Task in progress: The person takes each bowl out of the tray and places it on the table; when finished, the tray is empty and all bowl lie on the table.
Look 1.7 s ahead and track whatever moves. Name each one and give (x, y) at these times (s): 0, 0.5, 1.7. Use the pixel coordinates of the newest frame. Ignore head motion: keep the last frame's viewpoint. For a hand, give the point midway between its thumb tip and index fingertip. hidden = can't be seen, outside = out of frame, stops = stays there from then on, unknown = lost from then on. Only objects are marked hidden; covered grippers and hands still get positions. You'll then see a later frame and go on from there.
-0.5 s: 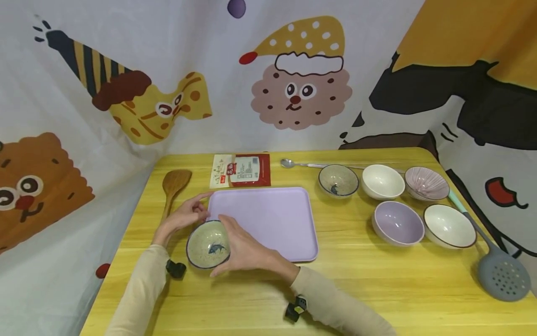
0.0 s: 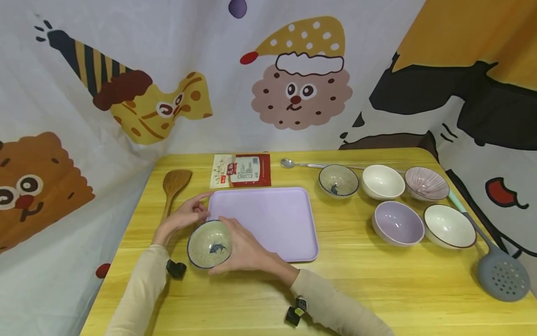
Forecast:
beige bowl with blue fish pattern: (210, 245) (221, 233) (306, 209)
right hand: (214, 244) (225, 233) (311, 212)

